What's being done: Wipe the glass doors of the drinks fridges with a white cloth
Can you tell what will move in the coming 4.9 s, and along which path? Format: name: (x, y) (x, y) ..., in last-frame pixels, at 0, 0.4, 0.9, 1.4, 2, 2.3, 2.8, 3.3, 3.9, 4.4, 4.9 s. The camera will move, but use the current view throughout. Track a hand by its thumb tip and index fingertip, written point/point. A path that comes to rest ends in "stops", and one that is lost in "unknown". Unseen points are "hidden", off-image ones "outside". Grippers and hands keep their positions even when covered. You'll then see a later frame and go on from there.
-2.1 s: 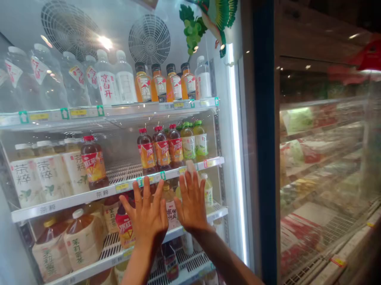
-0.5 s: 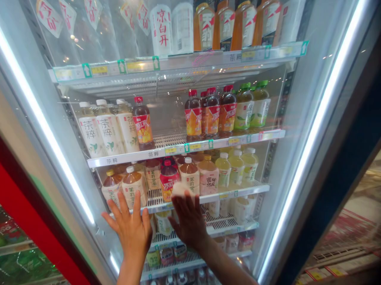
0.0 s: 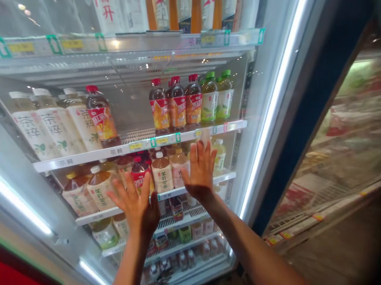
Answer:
white cloth: (204, 141) (246, 144) (235, 126) (150, 165) (126, 197) (145, 237) (150, 241) (203, 219) (238, 219) (214, 229) (178, 245)
left hand: (152, 190)/(147, 175) (176, 177)/(177, 163) (167, 179)/(166, 162) (113, 189)/(98, 174) (94, 206)/(77, 193) (133, 242)/(131, 242) (144, 244)/(140, 242) (190, 241)/(194, 239) (212, 232)/(218, 225) (187, 244)/(196, 238) (152, 260)/(151, 260)
right hand: (181, 173)/(193, 154) (219, 173)/(236, 156) (204, 161)/(222, 138) (138, 197)/(140, 173) (126, 224)/(120, 204) (148, 257)/(139, 240) (155, 257)/(146, 245) (189, 230)/(198, 228) (220, 227)/(232, 224) (202, 237)/(211, 235) (169, 261)/(173, 258)

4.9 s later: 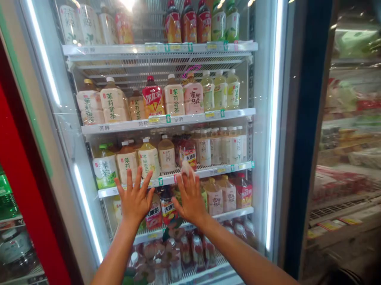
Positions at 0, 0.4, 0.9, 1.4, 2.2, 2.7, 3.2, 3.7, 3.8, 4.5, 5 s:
white cloth: (187, 169) (169, 166) (173, 169) (210, 149) (226, 161) (223, 156) (228, 168) (213, 149) (211, 148) (146, 160) (153, 159)
left hand: (153, 188)/(151, 173) (151, 204)/(148, 190) (150, 207)/(148, 193) (163, 193)/(157, 179) (194, 174)/(203, 159) (196, 174)/(201, 159) (195, 175)/(201, 159) (194, 178)/(201, 162) (180, 181)/(186, 164) (127, 172)/(124, 156) (126, 173)/(124, 157)
right hand: (175, 198)/(180, 178) (157, 196)/(161, 174) (161, 200)/(161, 180) (191, 179)/(201, 157) (210, 186)/(222, 164) (204, 184)/(219, 161) (213, 196)/(222, 174) (195, 180)/(207, 159) (192, 178)/(204, 157) (134, 195)/(136, 165) (150, 194)/(147, 165)

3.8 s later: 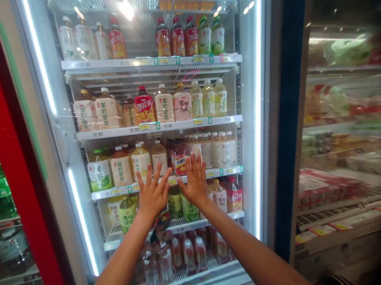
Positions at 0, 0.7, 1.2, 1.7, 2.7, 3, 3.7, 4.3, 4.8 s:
white cloth: (195, 154) (134, 165) (141, 164) (182, 148) (239, 130) (242, 135) (262, 144) (219, 135) (188, 177)
left hand: (166, 184)/(170, 169) (117, 176)/(113, 162) (116, 176)/(112, 163) unknown
right hand: (177, 182)/(187, 162) (122, 198)/(125, 170) (138, 196)/(135, 169) (176, 180)/(176, 157) (219, 157)/(231, 136) (218, 160)/(233, 140) (240, 168)/(253, 150) (200, 166)/(211, 146) (170, 207)/(177, 182)

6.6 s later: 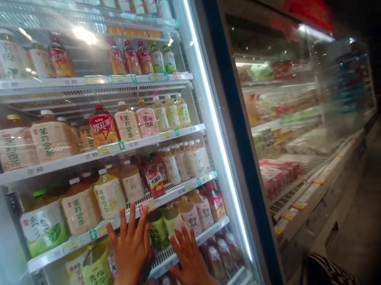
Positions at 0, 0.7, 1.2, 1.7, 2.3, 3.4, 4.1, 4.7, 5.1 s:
white cloth: (180, 226) (205, 182) (224, 172) (198, 171) (150, 185) (109, 217) (92, 141) (115, 141) (137, 110)
left hand: (144, 224)/(146, 208) (153, 235)/(150, 220) unknown
right hand: (166, 260)/(168, 230) (194, 212)/(199, 191) (210, 199)/(217, 180) (184, 204)/(193, 178) (142, 220)/(137, 201) (112, 256)/(96, 233) (102, 188)/(91, 160) (120, 187)/(110, 155) (135, 153)/(132, 123)

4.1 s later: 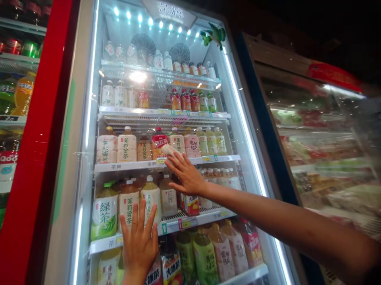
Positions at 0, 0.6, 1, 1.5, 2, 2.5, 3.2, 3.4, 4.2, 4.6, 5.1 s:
white cloth: (169, 151) (183, 154) (202, 135) (209, 124) (202, 119) (202, 154) (201, 152) (200, 176) (243, 154) (259, 152) (255, 153)
left hand: (158, 224)/(156, 205) (159, 226)/(157, 207) (185, 195)/(191, 176) (195, 157)/(201, 142) (191, 151)/(194, 137) (188, 167)/(189, 151) (182, 198)/(182, 178) (182, 196)/(182, 177) (228, 197)/(234, 179) (235, 197)/(242, 181) (236, 196)/(242, 180)
right hand: (169, 189)/(164, 165) (181, 192)/(178, 164) (194, 167)/(196, 144) (201, 150)/(205, 130) (195, 141)/(197, 123) (194, 182)/(198, 159) (190, 184)/(193, 163) (193, 210)/(196, 184) (229, 179)/(238, 160) (245, 172)/(254, 156) (242, 174)/(251, 158)

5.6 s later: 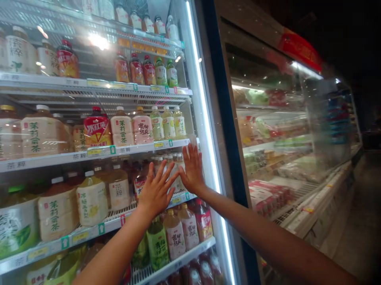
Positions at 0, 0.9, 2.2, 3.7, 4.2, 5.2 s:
white cloth: (193, 142) (137, 188) (136, 235) (136, 223) (130, 229) (146, 231)
left hand: (176, 187)/(182, 169) (98, 235)/(94, 214) stops
right hand: (179, 165)/(185, 147) (121, 225)/(124, 201) (118, 267)/(117, 244) (117, 256)/(121, 232) (111, 265)/(114, 240) (126, 262)/(132, 234)

